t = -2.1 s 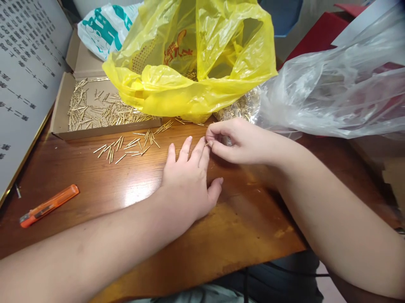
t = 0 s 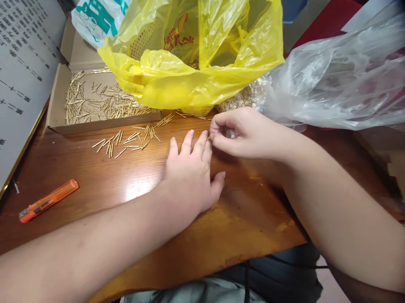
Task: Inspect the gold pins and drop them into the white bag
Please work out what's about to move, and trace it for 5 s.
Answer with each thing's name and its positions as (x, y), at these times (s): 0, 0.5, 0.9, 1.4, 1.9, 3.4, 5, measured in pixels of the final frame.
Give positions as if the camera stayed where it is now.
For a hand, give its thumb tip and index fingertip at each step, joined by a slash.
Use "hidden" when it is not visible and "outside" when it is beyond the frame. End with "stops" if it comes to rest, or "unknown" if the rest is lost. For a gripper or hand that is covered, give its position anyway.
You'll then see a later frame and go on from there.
right hand: (216, 143)/(222, 145) (219, 140)/(223, 143) (217, 135)/(223, 141) stops

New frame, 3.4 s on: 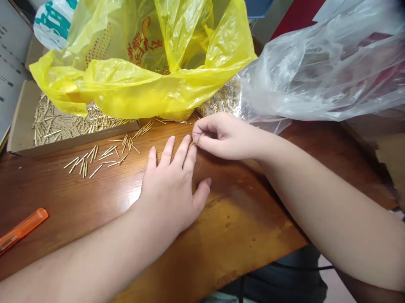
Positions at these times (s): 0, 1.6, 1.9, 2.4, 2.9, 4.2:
left hand: (205, 176)/(193, 142) (207, 181)/(193, 145) (208, 181)/(192, 146) (206, 180)/(196, 149) (205, 181)/(207, 163) (216, 162)/(205, 175)

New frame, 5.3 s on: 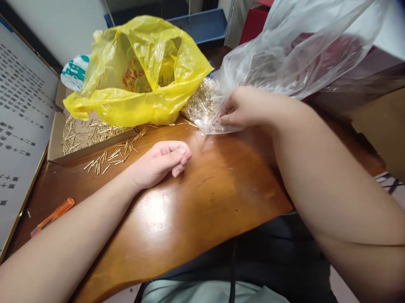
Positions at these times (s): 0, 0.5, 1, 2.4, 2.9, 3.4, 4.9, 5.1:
gold pin: hidden hidden hidden hidden (177, 120) (170, 131) hidden hidden
left hand: (193, 150)/(180, 167) (193, 152)/(173, 168) (218, 187)/(172, 179) (206, 190)/(178, 189) (210, 186)/(178, 186) (184, 129)/(180, 140) (212, 203)/(196, 204) (209, 201)/(195, 204)
right hand: (223, 122)/(225, 124) (226, 121)/(223, 123) (185, 135)/(182, 139) (186, 129)/(182, 131) (173, 122)/(183, 124) (161, 127)/(175, 130) unknown

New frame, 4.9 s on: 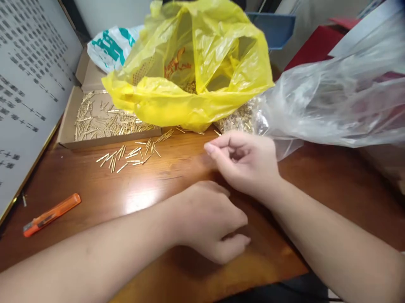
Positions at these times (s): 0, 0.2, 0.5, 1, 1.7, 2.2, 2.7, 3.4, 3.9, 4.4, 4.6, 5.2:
gold pin: hidden hidden hidden hidden hidden (206, 150) (203, 154) (202, 154) (199, 155) (199, 154) (202, 159) (184, 161)
left hand: (243, 240)/(221, 234) (240, 236)/(221, 234) (238, 217)/(218, 221) (132, 167)/(128, 170) (170, 160)/(163, 169) (208, 158)/(201, 150) (205, 157)/(200, 150) (201, 157)/(198, 149) (198, 156)/(193, 149) (207, 157)/(200, 152) (205, 163)/(203, 160) (184, 162)/(186, 162)

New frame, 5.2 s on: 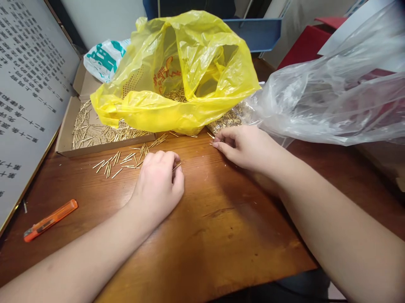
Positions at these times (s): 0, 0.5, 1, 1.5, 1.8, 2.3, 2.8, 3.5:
gold pin: (212, 144) (203, 149) (196, 165) (193, 161) (193, 159) (194, 160) (193, 161) hidden
left hand: (178, 167)/(180, 167) (191, 171)/(192, 153) (199, 169)/(198, 159) (195, 167)/(193, 173) (191, 165)/(193, 173) (191, 166)/(191, 174) (190, 167)/(191, 176) (188, 162)/(188, 170)
right hand: (218, 147)/(217, 149) (194, 158)/(215, 168) (190, 168)/(210, 174) (189, 158)/(197, 164) (191, 158)/(198, 162) (193, 155)/(199, 162) (190, 162)/(198, 163) (191, 178)/(191, 180)

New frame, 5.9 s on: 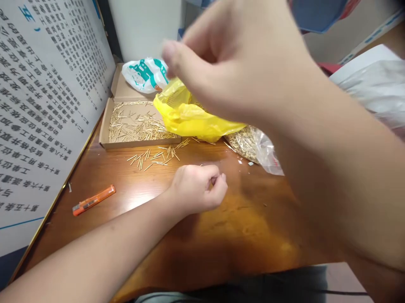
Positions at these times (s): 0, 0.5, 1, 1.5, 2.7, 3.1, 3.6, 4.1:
gold pin: hidden (173, 155) (199, 148) (228, 162) (228, 169) (211, 165) stops
left hand: (220, 178)/(206, 188) (241, 229)/(228, 234) (223, 182)/(212, 195) (232, 176)/(224, 183) (228, 175)/(222, 183) (203, 159)/(201, 178) (201, 161)/(205, 173) (193, 210)/(192, 217)
right hand: (162, 52)/(213, 72) (176, 156)/(181, 158) (195, 155)/(202, 158) (226, 165)/(223, 168) (226, 164)/(228, 169) (238, 157)/(239, 162) (238, 157)/(240, 162) (238, 163)/(238, 168)

